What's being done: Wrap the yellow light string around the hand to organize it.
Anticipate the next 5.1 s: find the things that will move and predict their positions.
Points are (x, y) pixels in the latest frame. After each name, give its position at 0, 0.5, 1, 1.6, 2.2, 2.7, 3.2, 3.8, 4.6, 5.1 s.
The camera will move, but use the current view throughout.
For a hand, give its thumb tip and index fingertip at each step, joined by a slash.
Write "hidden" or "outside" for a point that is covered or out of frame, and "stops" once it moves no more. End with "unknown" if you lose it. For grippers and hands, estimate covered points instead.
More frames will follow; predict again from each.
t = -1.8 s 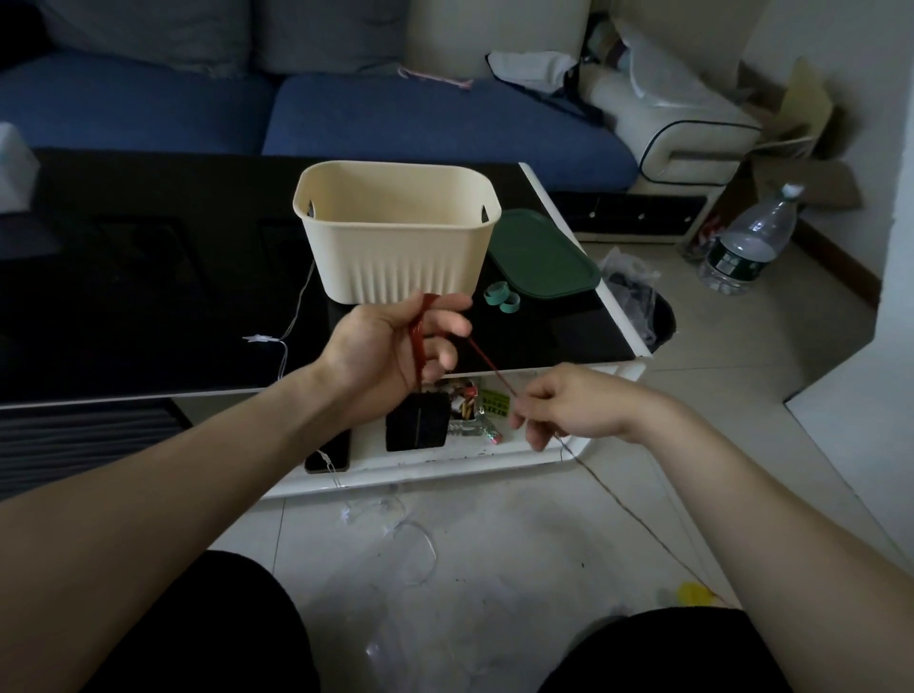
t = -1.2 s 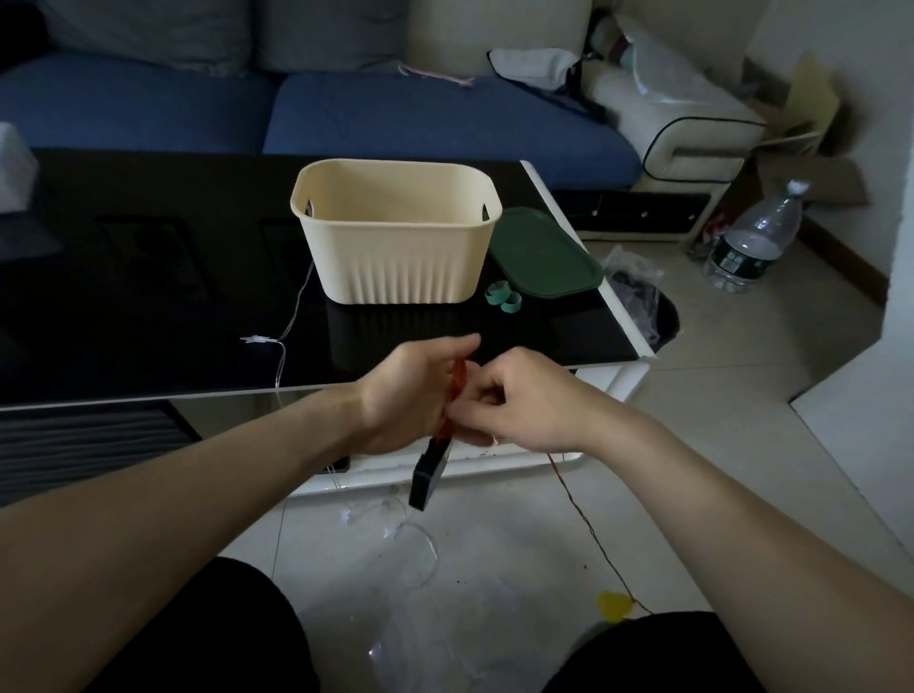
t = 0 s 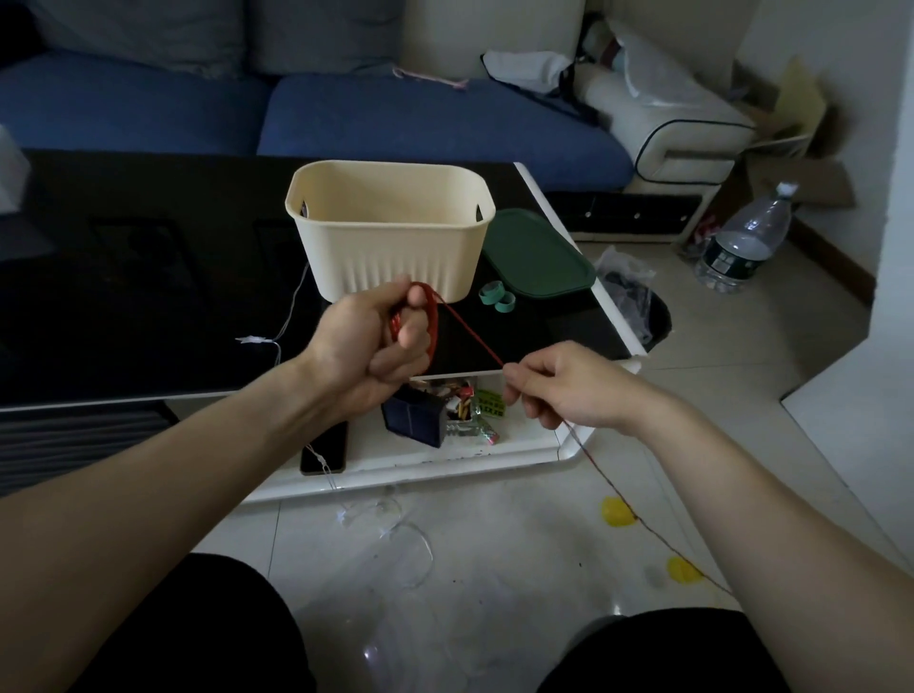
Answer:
red-wired light string with yellow gourd bulbs and solar panel: (431, 343) (415, 360) (432, 433) (491, 379) (412, 372) (430, 427) (491, 390) (434, 363) (425, 426) (431, 458)
left hand: (413, 280)/(418, 304) (401, 280)/(450, 301) (480, 359)/(499, 423) (481, 373)/(500, 419) (404, 302)/(441, 318) (476, 349)/(504, 415) (487, 384)/(481, 436) (395, 293)/(412, 311) (462, 347)/(480, 419) (467, 385)/(449, 428)
right hand: (501, 366)/(507, 405) (433, 434)/(422, 455) (450, 419)/(462, 438) (499, 374)/(527, 392) (476, 419)/(479, 451) (443, 415)/(466, 412) (493, 402)/(502, 387) (498, 370)/(512, 409) (437, 422)/(453, 400) (426, 405)/(435, 397)

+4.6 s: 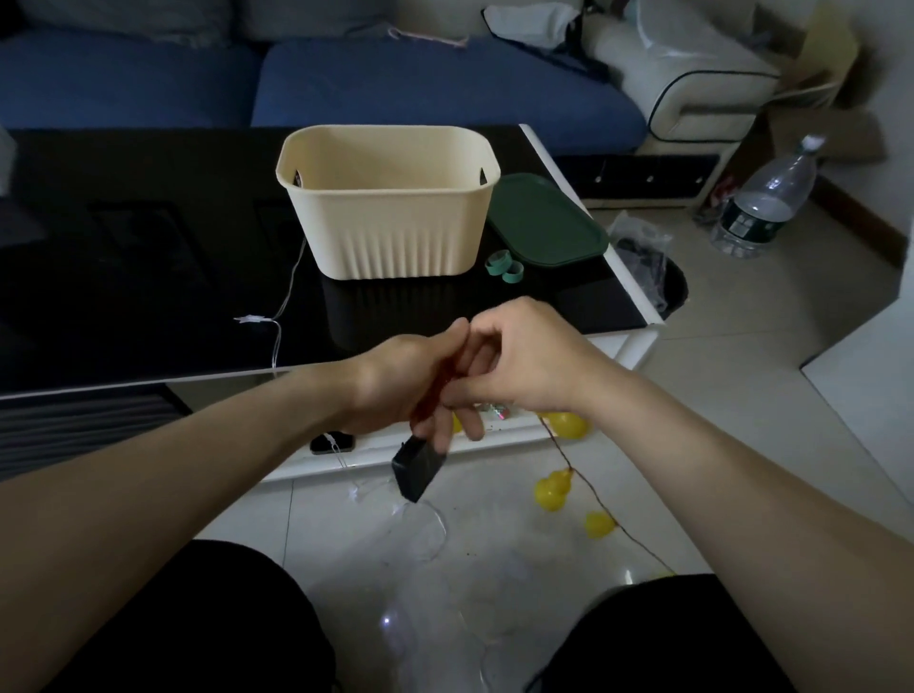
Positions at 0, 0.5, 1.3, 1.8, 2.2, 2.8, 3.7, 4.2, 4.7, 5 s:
red-wired light string with yellow gourd bulbs and solar panel: (431, 403) (439, 435) (461, 407) (452, 409) (429, 405) (416, 383) (438, 410) (427, 418) (426, 375) (402, 356)
left hand: (468, 318)/(489, 394) (474, 359)/(457, 404) (437, 330)/(445, 367) (437, 309)/(433, 334) (416, 314)/(385, 333) (361, 300)/(339, 317) (445, 318)/(462, 358) (447, 339)/(427, 377) (404, 287)/(396, 318) (355, 278)/(354, 297)
right hand: (444, 398)/(460, 374) (432, 381)/(442, 372) (433, 333)/(443, 336) (445, 342)/(445, 333) (497, 346)/(494, 382) (514, 334)/(550, 372) (432, 378)/(437, 372) (468, 399)/(455, 361) (477, 403)/(471, 382) (490, 378)/(503, 388)

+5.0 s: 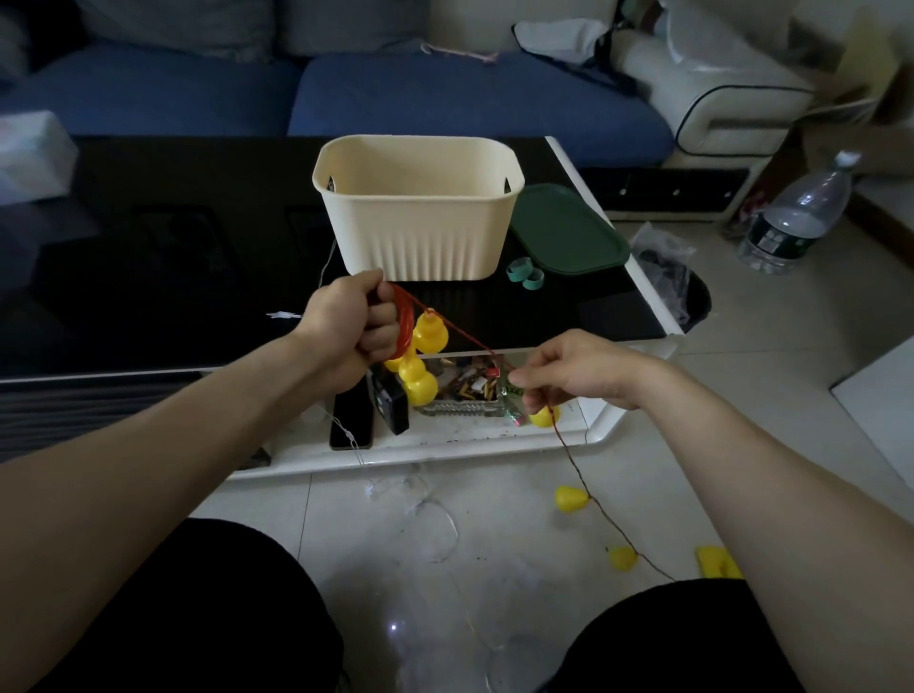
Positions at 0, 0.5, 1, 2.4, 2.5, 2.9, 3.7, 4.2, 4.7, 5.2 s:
red-wired light string with yellow gourd bulbs and solar panel: (423, 354) (436, 363) (460, 416) (467, 399) (468, 403) (473, 413) (460, 398) (445, 369) (454, 384) (454, 451)
left hand: (381, 278)/(380, 296) (400, 274)/(411, 299) (473, 323)/(493, 363) (471, 317)/(485, 358) (472, 312)/(487, 354) (474, 310)/(495, 359) (443, 286)/(422, 318) (426, 313)/(439, 303) (469, 316)/(467, 321) (509, 352)/(492, 408)
right hand: (507, 379)/(520, 390) (471, 414)/(497, 412) (458, 380)/(474, 374) (469, 350)/(466, 315) (474, 347)/(468, 311) (470, 326)/(486, 313) (480, 343)/(504, 370) (529, 365)/(541, 395) (461, 399)/(474, 420) (466, 401)/(492, 379)

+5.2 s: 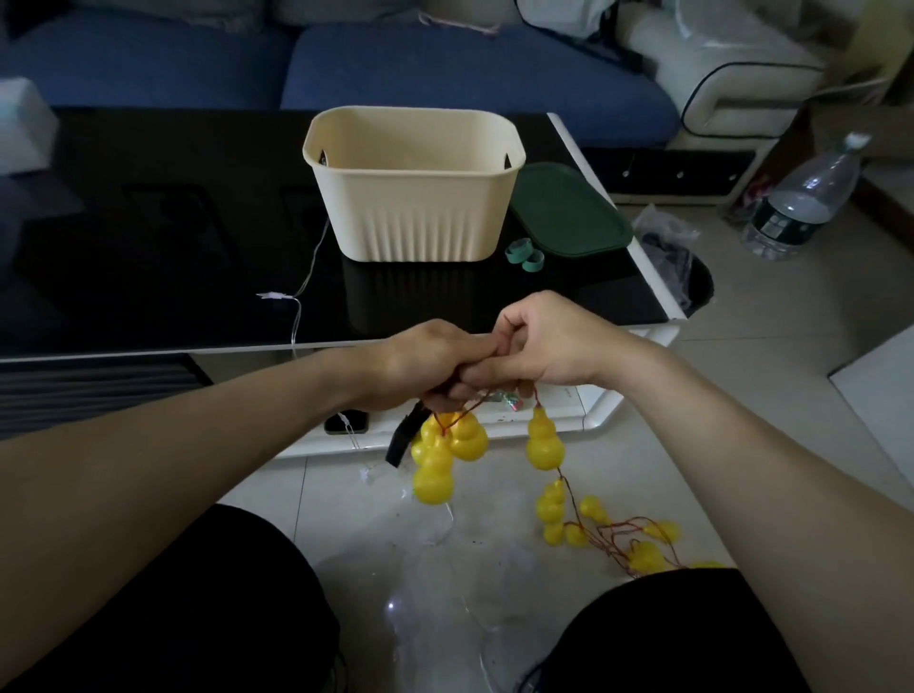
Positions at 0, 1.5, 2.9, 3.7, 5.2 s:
red-wired light string with yellow gourd bulbs and solar panel: (450, 436) (430, 408) (462, 414) (427, 360) (435, 406)
left hand: (508, 335)/(489, 392) (456, 303)/(426, 338) (517, 329)/(493, 365) (432, 263)/(417, 299) (483, 352)/(456, 374)
right hand: (462, 385)/(489, 363) (534, 300)/(539, 367) (468, 384)/(493, 358) (531, 349)/(543, 403) (508, 370)/(523, 376)

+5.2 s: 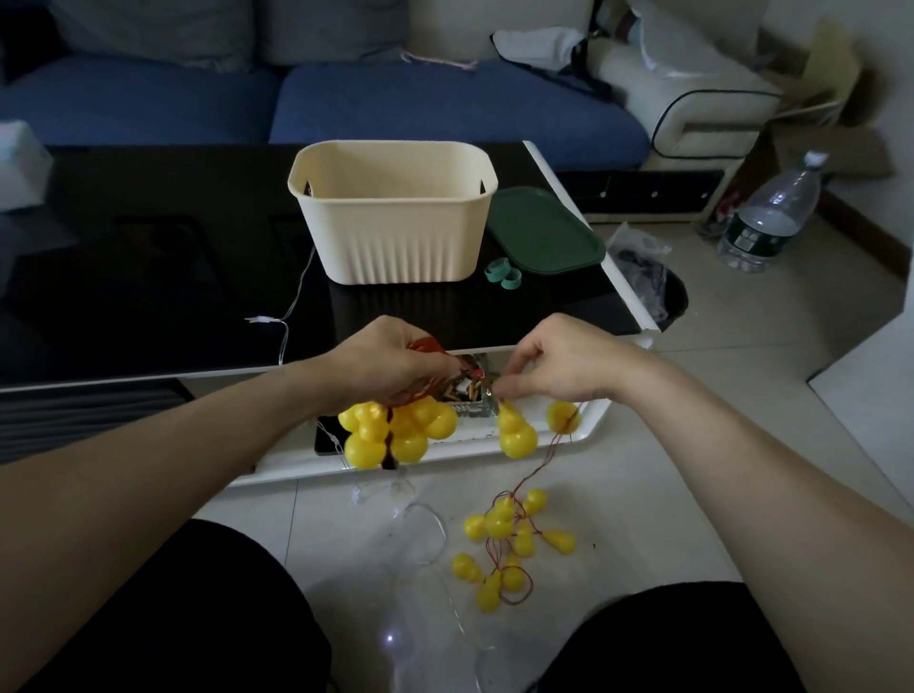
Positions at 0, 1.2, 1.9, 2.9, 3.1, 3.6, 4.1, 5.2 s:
red-wired light string with yellow gourd bulbs and solar panel: (417, 419) (422, 405) (424, 452) (439, 451) (434, 439) (427, 388) (438, 418) (430, 458)
left hand: (461, 365)/(437, 387) (442, 326)/(455, 333) (471, 368)/(463, 413) (465, 357)/(456, 384) (446, 332)/(435, 358) (412, 299)/(427, 313) (440, 309)/(452, 338) (465, 328)/(417, 359)
right hand: (485, 382)/(500, 387) (441, 398)/(446, 413) (463, 410)/(489, 401) (459, 359)/(476, 369) (466, 376)/(477, 401) (486, 355)/(518, 386) (429, 388)/(459, 402) (438, 343)/(465, 369)

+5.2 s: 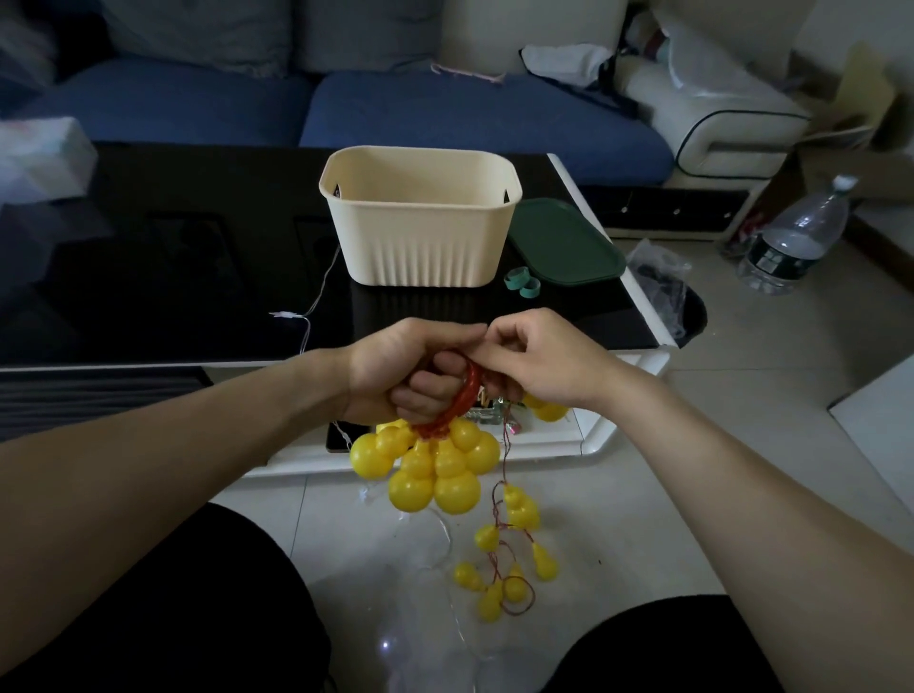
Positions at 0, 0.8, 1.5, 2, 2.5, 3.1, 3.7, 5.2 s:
red-wired light string with yellow gourd bulbs and solar panel: (444, 457) (436, 428) (433, 413) (435, 464) (447, 397) (429, 413) (429, 434) (425, 389)
left hand: (485, 332)/(437, 359) (437, 312)/(424, 337) (453, 301)/(451, 328) (495, 355)/(474, 396) (443, 298)/(431, 318) (436, 312)/(442, 332) (469, 325)/(468, 375) (421, 281)/(420, 309)
right hand: (458, 345)/(483, 372) (469, 375)/(478, 381) (443, 395)/(452, 408) (488, 394)/(489, 377) (494, 322)/(489, 380) (467, 363)/(516, 380) (458, 397)/(453, 415) (502, 359)/(521, 394)

